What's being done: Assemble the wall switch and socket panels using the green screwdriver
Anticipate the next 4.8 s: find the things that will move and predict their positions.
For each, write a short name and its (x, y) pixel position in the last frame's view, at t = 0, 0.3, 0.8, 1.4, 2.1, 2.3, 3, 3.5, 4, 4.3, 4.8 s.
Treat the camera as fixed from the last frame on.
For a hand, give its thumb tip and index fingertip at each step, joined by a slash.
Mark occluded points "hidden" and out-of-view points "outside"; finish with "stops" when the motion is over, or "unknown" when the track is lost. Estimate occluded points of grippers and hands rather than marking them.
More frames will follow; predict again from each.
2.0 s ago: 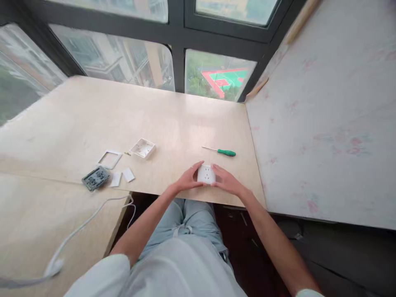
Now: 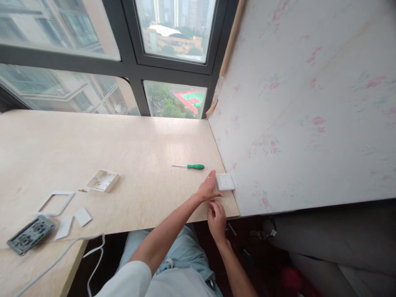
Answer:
white mounting box: (103, 181) (103, 181) (103, 181) (114, 179) (174, 192) (175, 193) (178, 194) (177, 194) stops
dark gray switch module: (31, 234) (31, 234) (31, 234) (31, 234) (31, 234) (31, 234) (33, 238) (24, 235) (111, 192) (164, 189) (175, 192)
left hand: (222, 196)/(216, 171) (181, 192)/(181, 181) (123, 214)/(128, 210) (124, 219)/(131, 213) (126, 217)/(131, 213) (125, 216)/(130, 212) (44, 241)/outside (35, 243)/outside (115, 204)/(93, 178) (164, 202)/(160, 174) (174, 203)/(171, 175)
right hand: (211, 209)/(208, 203) (208, 208)/(208, 203) (125, 190)/(128, 180) (116, 190)/(118, 164) (177, 202)/(179, 176) (180, 203)/(181, 178) (184, 205)/(189, 181) (183, 206)/(188, 182) (182, 202)/(187, 183) stops

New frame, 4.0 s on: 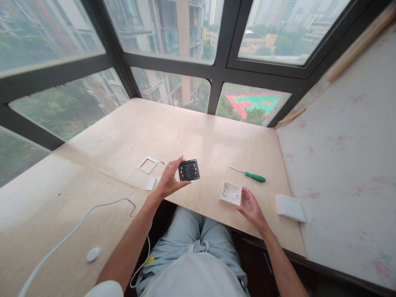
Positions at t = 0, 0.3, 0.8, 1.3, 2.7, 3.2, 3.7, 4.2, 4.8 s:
dark gray switch module: (189, 171) (225, 185) (232, 191) stops
left hand: (190, 181)/(183, 156) (223, 197)/(227, 170) (230, 202)/(234, 175) (230, 204)/(232, 176) (233, 200)/(229, 178) (233, 203)/(231, 180) (231, 203)/(228, 179) stops

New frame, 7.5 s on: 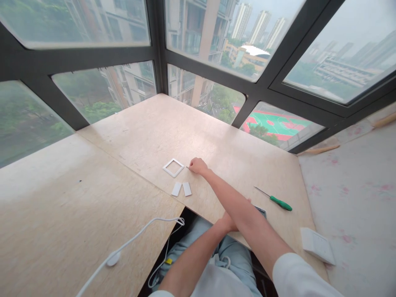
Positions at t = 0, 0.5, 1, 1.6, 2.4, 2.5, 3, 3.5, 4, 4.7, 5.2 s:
dark gray switch module: hidden hidden (248, 219) (258, 217) stops
small metal screw: (189, 167) (193, 173) hidden hidden (273, 214) (271, 214) (272, 216) (270, 215) hidden hidden hidden
right hand: (187, 168)/(189, 165) (192, 173)/(192, 171) (216, 172)/(217, 176) (275, 204)/(269, 204) (275, 216)/(271, 213) (274, 216)/(270, 214) (275, 217)/(271, 215) (274, 217)/(269, 215) (271, 218)/(266, 217) stops

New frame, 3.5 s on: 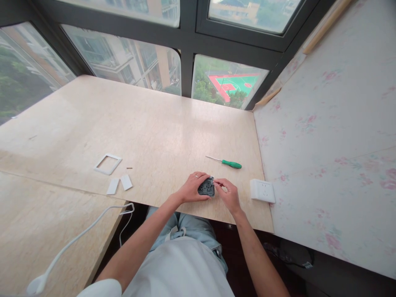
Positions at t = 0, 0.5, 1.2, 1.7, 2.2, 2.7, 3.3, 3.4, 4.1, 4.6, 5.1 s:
small metal screw: (129, 167) (129, 167) (129, 167) (129, 167) (129, 167) (129, 167) (129, 167) (129, 167) (129, 167) (130, 169) (147, 165)
left hand: (210, 199)/(212, 177) (210, 199)/(211, 177) (210, 199)/(211, 177) (210, 199)/(211, 177) (210, 199)/(211, 177) (210, 199)/(211, 177) (209, 201)/(208, 172) (207, 202)/(204, 169) (130, 173)/(130, 166) (125, 169)/(130, 171) (144, 167)/(147, 168)
right hand: (216, 183)/(213, 182) (213, 186)/(209, 185) (214, 187)/(209, 184) (214, 187)/(210, 186) (214, 186)/(211, 186) (214, 187)/(211, 187) (208, 199)/(213, 174) stops

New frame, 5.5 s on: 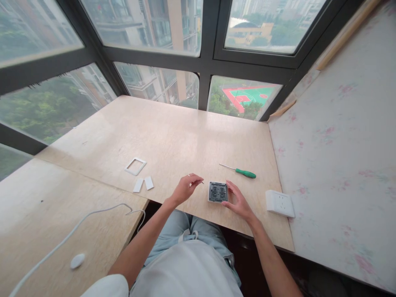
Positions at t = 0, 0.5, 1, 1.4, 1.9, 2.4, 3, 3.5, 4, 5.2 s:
white mounting box: (217, 194) (219, 193) (218, 193) (218, 193) (218, 193) (218, 193) (218, 193) (218, 194) (217, 194) (206, 194)
dark gray switch module: (218, 192) (219, 191) (218, 191) (218, 191) (218, 191) (218, 192) (218, 192) (218, 192) (218, 192) (206, 192)
green screwdriver: (239, 171) (239, 171) (239, 171) (239, 171) (239, 171) (239, 171) (239, 171) (239, 171) (239, 171) (251, 178)
small metal screw: (202, 182) (214, 187) (214, 188) (214, 188) (214, 189) (214, 190) hidden hidden hidden hidden
left hand: (200, 180)/(204, 181) (210, 187)/(214, 190) (208, 188)/(213, 194) (209, 188)/(214, 194) (209, 192)/(214, 191) (210, 194)/(214, 192) (215, 205)/(215, 181) (215, 203)/(215, 181) (214, 203)/(214, 181) (201, 201)/(201, 181)
right hand: (222, 202)/(225, 182) (222, 202)/(225, 182) (222, 201)/(225, 182) (222, 201)/(225, 182) (222, 201)/(225, 182) (223, 201)/(226, 182) (222, 202)/(225, 182) (222, 202)/(225, 182) (229, 192)/(230, 179) (261, 175)/(267, 167)

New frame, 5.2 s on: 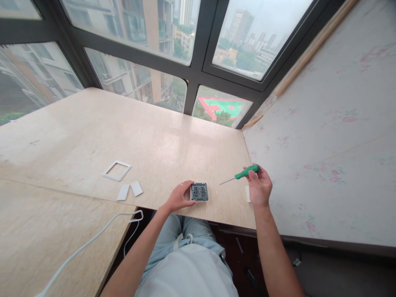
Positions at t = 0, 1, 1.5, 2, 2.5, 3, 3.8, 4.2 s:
green screwdriver: (241, 175) (218, 184) (216, 184) (211, 182) (214, 184) (215, 184) (220, 184) (219, 183)
right hand: (249, 172)/(252, 165) (222, 184)/(223, 175) (219, 185)/(221, 176) (213, 186)/(212, 171) (216, 183)/(212, 175) (220, 185)/(216, 170) (219, 187)/(217, 175) (220, 186)/(215, 172)

